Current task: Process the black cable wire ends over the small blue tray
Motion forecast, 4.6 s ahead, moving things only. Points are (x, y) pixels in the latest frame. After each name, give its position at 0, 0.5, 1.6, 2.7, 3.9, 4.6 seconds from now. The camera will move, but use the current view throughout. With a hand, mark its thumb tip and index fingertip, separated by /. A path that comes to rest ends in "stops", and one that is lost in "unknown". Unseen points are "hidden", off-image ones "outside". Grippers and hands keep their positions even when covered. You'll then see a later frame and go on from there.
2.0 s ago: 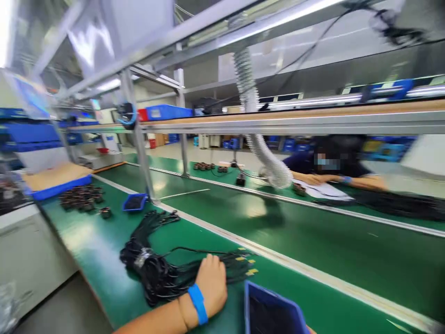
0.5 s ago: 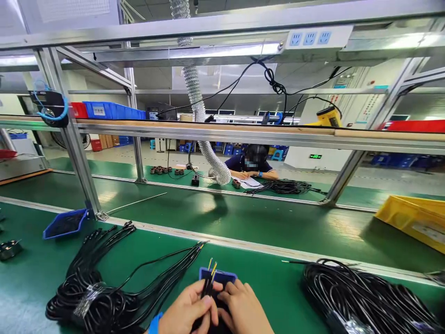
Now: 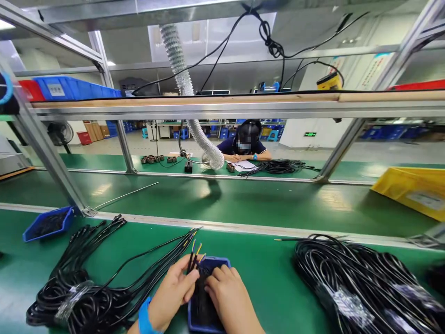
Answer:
bunch of black cables with stripped ends: (192, 265) (198, 278) (198, 283) (198, 287) (196, 285) (190, 278)
left hand: (202, 269)/(205, 261) (214, 281)/(207, 290) (209, 290)/(204, 300) (213, 298)/(207, 307) (210, 293)/(207, 299) (198, 284)/(195, 287)
right hand: (211, 285)/(209, 286) (220, 282)/(212, 287) (213, 293)/(208, 290) (216, 293)/(208, 288) (217, 292)/(204, 286) (219, 333)/outside

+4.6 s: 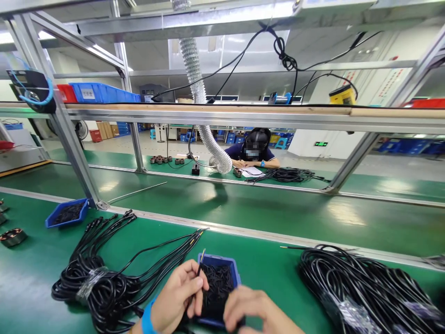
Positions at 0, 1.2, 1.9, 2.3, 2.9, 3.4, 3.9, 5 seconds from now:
bunch of black cables with stripped ends: (199, 272) (190, 263) (196, 274) (198, 276) stops
left hand: (207, 277)/(202, 281) (202, 260)/(203, 264) (209, 273)/(205, 281) (213, 279)/(209, 287) (212, 275)/(209, 285) (212, 284)/(209, 290) (213, 285)/(208, 291) (214, 282)/(207, 289)
right hand: (226, 323)/(222, 327) (210, 287)/(207, 286) (219, 270)/(216, 271) (218, 277)/(214, 278) (214, 279)/(209, 279) (221, 278)/(217, 278) (219, 277)/(217, 279) (220, 270)/(217, 275)

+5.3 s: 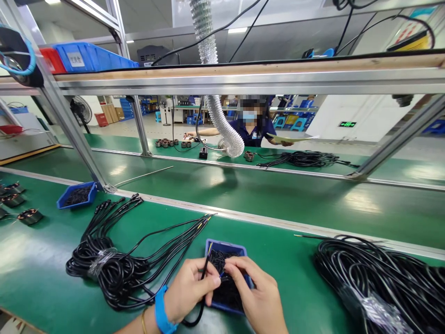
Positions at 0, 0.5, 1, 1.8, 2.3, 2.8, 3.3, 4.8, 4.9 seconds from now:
bunch of black cables with stripped ends: (206, 266) (205, 267) (198, 267) (207, 262) (208, 268) (211, 273) (212, 273) (213, 273) (214, 276)
left hand: (225, 278)/(216, 281) (226, 277)/(217, 282) (221, 282)/(214, 271) (214, 258)/(214, 257) (219, 265)/(213, 273) (218, 272)/(215, 282) (222, 273)/(217, 281) (225, 276)/(218, 282) (226, 277)/(218, 283)
right hand: (229, 265)/(226, 268) (228, 267)/(225, 270) (227, 277)/(224, 280) (226, 270)/(222, 275) (229, 267)/(224, 266) (234, 270)/(229, 270) (226, 272)/(226, 265) (233, 274)/(229, 279) (237, 270)/(235, 274)

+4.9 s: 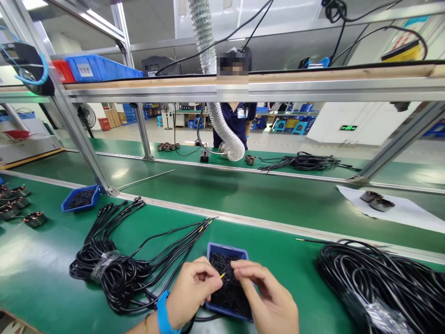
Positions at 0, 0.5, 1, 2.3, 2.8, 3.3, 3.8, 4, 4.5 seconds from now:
bunch of black cables with stripped ends: hidden hidden hidden (195, 232) (201, 230) (204, 248) (208, 251) stops
left hand: (227, 280)/(220, 287) (228, 283)/(222, 291) (227, 284)/(221, 290) (187, 249)/(187, 241) (204, 222)/(212, 228) (217, 259)/(209, 256) (221, 261)/(215, 266) (222, 259)/(217, 263) (222, 261)/(215, 268)
right hand: (239, 273)/(237, 277) (238, 274)/(237, 278) (233, 277)/(231, 282) (234, 298)/(224, 296) (220, 271)/(214, 263) (218, 273)/(214, 266) (223, 266)/(216, 265) (227, 263)/(221, 262) (233, 262)/(227, 269)

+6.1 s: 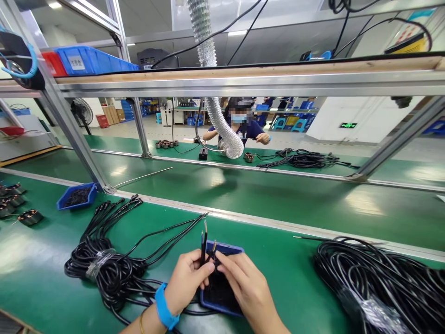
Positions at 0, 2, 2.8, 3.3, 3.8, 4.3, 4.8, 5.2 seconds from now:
bunch of black cables with stripped ends: (204, 254) (202, 258) (205, 259) (225, 270) (204, 257) (202, 261) (204, 263) (204, 264)
left hand: (219, 262)/(214, 266) (220, 279)/(211, 269) (218, 285)/(211, 273) (246, 294)/(237, 281) (225, 260)/(218, 266) (223, 261)/(217, 268) (222, 265)/(221, 273) (226, 265)/(224, 272)
right hand: (224, 266)/(217, 253) (223, 281)/(220, 279) (229, 298)/(228, 304) (218, 260)/(213, 257) (223, 266)/(218, 268) (236, 262)/(234, 270) (235, 266)/(233, 273) (229, 265)/(229, 275)

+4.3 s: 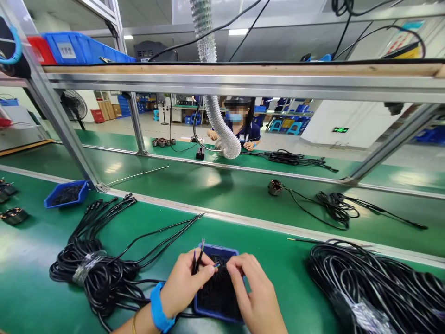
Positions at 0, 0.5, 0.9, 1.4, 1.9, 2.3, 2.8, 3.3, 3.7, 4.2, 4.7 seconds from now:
left hand: (218, 266)/(212, 272) (217, 269)/(215, 277) (221, 269)/(218, 276) (219, 273)/(213, 282) (217, 273)/(212, 282) (217, 273)/(212, 282) (216, 276)/(216, 284) (219, 273)/(214, 281) (219, 277)/(216, 284) (220, 277)/(216, 284) (214, 280)/(209, 267)
right hand: (231, 266)/(229, 275) (230, 271)/(227, 278) (224, 269)/(224, 280) (227, 269)/(224, 271) (226, 271)/(223, 275) (227, 268)/(224, 275) (227, 272)/(224, 278) (229, 263)/(225, 255) (227, 267)/(225, 263) (226, 270)/(221, 268) (227, 271)/(219, 264)

